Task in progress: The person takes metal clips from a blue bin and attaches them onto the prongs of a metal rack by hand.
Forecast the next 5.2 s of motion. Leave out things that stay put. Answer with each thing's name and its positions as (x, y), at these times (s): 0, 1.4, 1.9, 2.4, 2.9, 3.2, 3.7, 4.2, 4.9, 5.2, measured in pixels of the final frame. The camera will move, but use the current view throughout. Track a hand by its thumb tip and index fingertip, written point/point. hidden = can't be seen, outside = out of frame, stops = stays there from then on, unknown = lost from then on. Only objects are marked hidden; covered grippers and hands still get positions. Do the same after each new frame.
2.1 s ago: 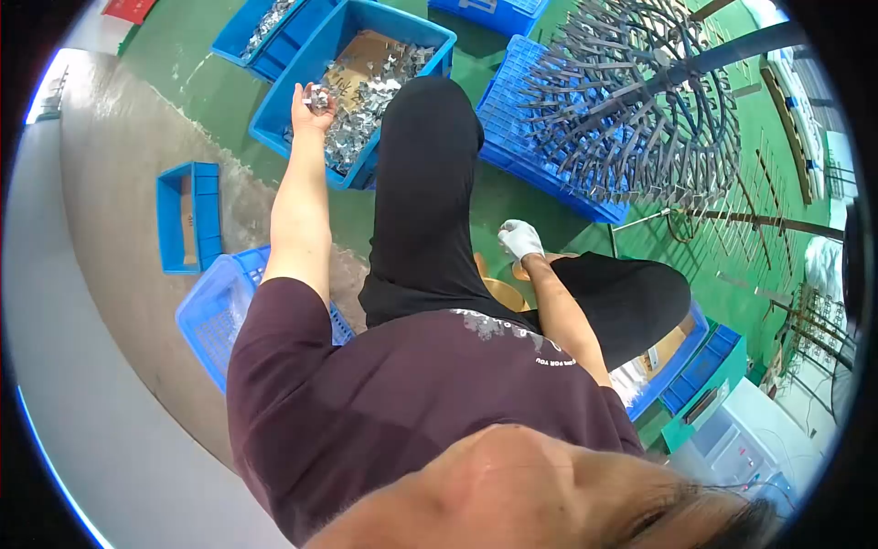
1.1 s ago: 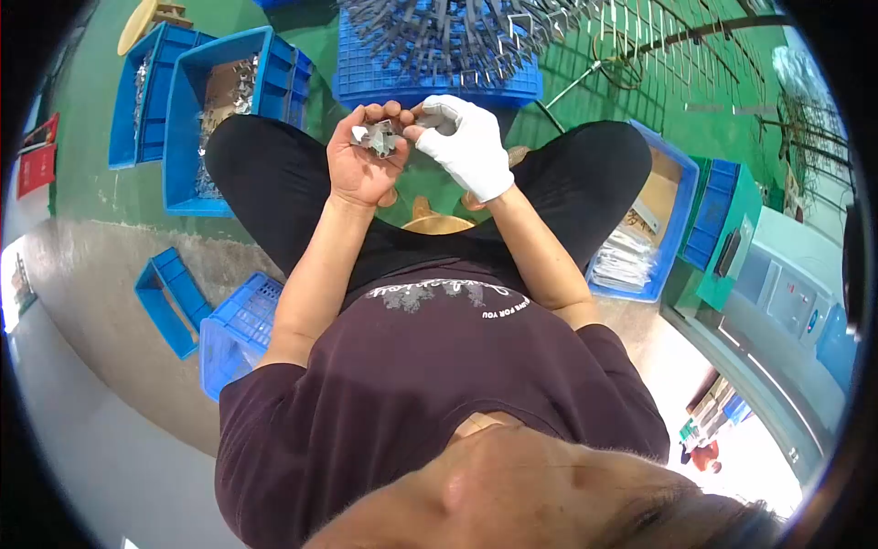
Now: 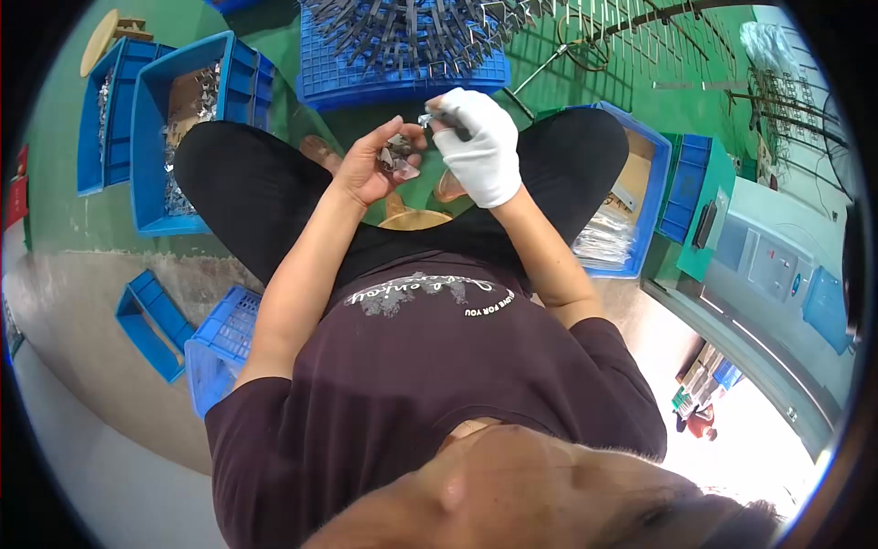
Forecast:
handful of small metal clips: (398, 158) (401, 91) (398, 96) (379, 94) (385, 85) stops
small metal clip: (425, 122) (440, 86) (434, 93) (422, 93) (422, 83) (422, 79) (421, 77) stops
left hand: (395, 118)/(414, 131) (415, 64)/(406, 66) (411, 70)/(409, 74) (395, 64)/(393, 68) (405, 57)/(398, 60) (402, 58)/(400, 59) stops
right hand: (442, 120)/(436, 105) (430, 86)/(437, 85) (426, 92)/(432, 92) (419, 94)/(431, 98) (415, 82)/(427, 86) (416, 78)/(426, 83) stops

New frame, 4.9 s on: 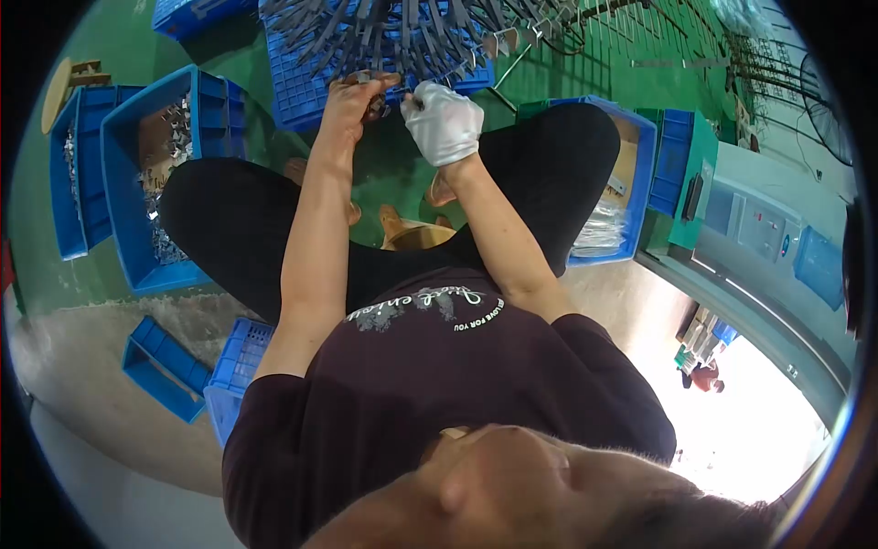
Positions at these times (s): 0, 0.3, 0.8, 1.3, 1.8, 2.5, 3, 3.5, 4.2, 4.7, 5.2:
handful of small metal clips: (375, 108) (376, 106) (375, 106) (374, 110) (383, 107) (371, 157) (415, 174) (421, 200) (413, 130) (416, 113) (420, 108)
small metal clip: hidden hidden hidden hidden hidden hidden hidden (461, 136) (462, 101) (457, 85) (456, 80)
left hand: (386, 83)/(391, 76) (389, 82)/(393, 76) (390, 82)/(392, 76) (388, 81)/(388, 77) (394, 79)/(393, 77) (397, 153)/(393, 135) (441, 185)/(431, 128) (438, 222)/(454, 140) (436, 90)/(430, 90) (434, 68)/(426, 71) (433, 63)/(427, 69)
right hand: (408, 99)/(420, 102) (409, 97)/(419, 101) (407, 96)/(417, 100) (406, 94)/(417, 98) (408, 95)/(418, 98) (401, 130)/(401, 125) (425, 151)/(428, 141) (441, 142)/(445, 131) (469, 107)/(475, 103) (461, 93)/(466, 87) (461, 88)/(465, 83)

